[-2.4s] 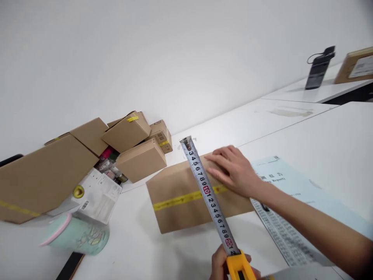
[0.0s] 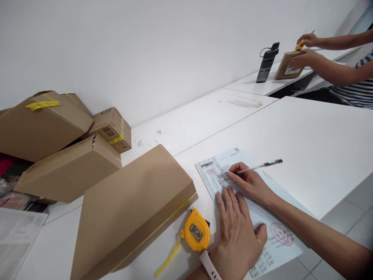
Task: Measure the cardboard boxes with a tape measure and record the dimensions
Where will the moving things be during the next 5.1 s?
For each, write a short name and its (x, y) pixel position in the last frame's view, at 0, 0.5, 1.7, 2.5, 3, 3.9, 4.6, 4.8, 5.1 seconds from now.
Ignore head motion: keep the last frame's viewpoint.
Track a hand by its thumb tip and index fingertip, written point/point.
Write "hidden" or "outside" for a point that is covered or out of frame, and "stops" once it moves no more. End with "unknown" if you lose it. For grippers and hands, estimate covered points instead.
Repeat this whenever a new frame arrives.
right hand: (228, 172)/(229, 175) (228, 175)/(236, 182) (227, 175)/(235, 181) (228, 175)/(237, 182) stops

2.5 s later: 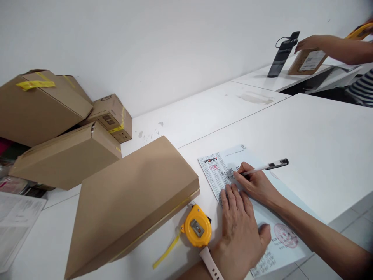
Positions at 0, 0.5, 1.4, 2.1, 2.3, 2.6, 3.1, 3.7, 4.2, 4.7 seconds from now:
yellow tape measure: (198, 227) (198, 227) (198, 227) (198, 227) (198, 227) (198, 227) (198, 227) (199, 227) outside outside
black and clear pen: (262, 169) (262, 168) (261, 167) (262, 167) (263, 166) (262, 166) (263, 168) (229, 205) stops
left hand: (270, 222)/(242, 189) (270, 222)/(242, 189) (269, 222)/(242, 190) (269, 222)/(241, 190) (269, 222)/(242, 190) (269, 222)/(242, 190) (269, 221)/(242, 190) (205, 234)/(193, 211) outside/(200, 254) outside/(13, 257)
right hand: (232, 172)/(241, 179) (233, 172)/(242, 179) (234, 172)/(242, 179) (235, 172)/(243, 178) (235, 171)/(244, 177) (235, 171)/(244, 177) (236, 170)/(244, 176) (241, 166)/(234, 160) (217, 231)/(222, 254) (175, 141)/(189, 151)

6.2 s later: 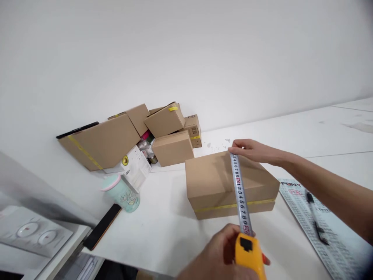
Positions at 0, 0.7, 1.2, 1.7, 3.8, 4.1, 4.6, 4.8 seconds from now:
yellow tape measure: (249, 255) (268, 223) (270, 227) hidden (259, 270) (262, 272) stops
left hand: outside/(248, 239) (269, 207)/(265, 210) (279, 220)/(265, 212) unknown
right hand: (228, 146)/(241, 153) (218, 152)/(226, 156) (218, 147)/(226, 152) (274, 174)/(263, 179) (253, 162)/(230, 154) stops

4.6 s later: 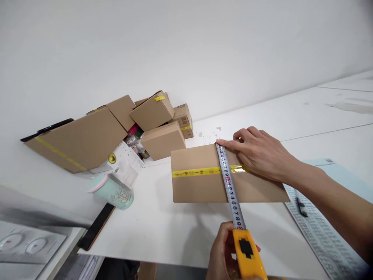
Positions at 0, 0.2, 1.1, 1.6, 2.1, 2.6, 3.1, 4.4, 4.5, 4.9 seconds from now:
yellow tape measure: (248, 254) (248, 254) (288, 279) outside (246, 242) (230, 207) (222, 205) stops
plain cardboard box with yellow tape stripe: (224, 174) (224, 174) (213, 162) (211, 154) stops
black and clear pen: (300, 205) (300, 205) (300, 205) (300, 205) (301, 190) (320, 176) outside (366, 182) stops
right hand: (239, 147)/(218, 142) (240, 147)/(218, 142) (223, 129)/(219, 128) (368, 219)/(335, 197) (297, 182)/(308, 191) (328, 169)/(313, 165) (325, 169)/(314, 175) (308, 176)/(328, 188) stops

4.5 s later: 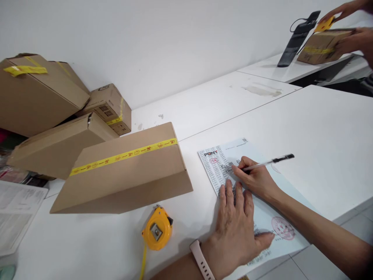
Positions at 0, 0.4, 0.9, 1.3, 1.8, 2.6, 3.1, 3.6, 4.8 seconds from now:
black and clear pen: (265, 163) (265, 163) (265, 162) (266, 162) (267, 162) (266, 161) (267, 161) (267, 161) (241, 178)
right hand: (231, 166)/(243, 173) (231, 167)/(244, 174) (232, 167)/(245, 173) (233, 167)/(245, 173) (234, 167)/(245, 173) (235, 167)/(246, 173) (236, 167)/(247, 172) (237, 166)/(247, 172) (243, 161)/(231, 156)

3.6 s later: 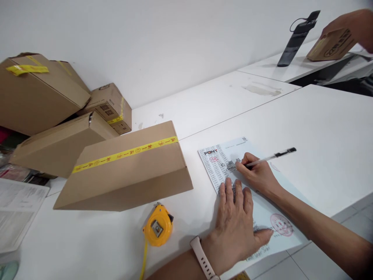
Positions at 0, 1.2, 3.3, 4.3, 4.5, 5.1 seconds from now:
yellow tape measure: (157, 226) (157, 226) outside outside outside (40, 274)
plain cardboard box with yellow tape stripe: (126, 169) (126, 169) (126, 169) (172, 227) (169, 234) (170, 228)
black and clear pen: (266, 159) (241, 176) (238, 242) stops
left hand: (279, 231)/(247, 188) (276, 246)/(249, 206) unknown
right hand: (237, 165)/(247, 170) (243, 160)/(231, 155) (195, 171)/(204, 181) (174, 168)/(186, 174) (179, 183)/(192, 186) (188, 196)/(198, 199)

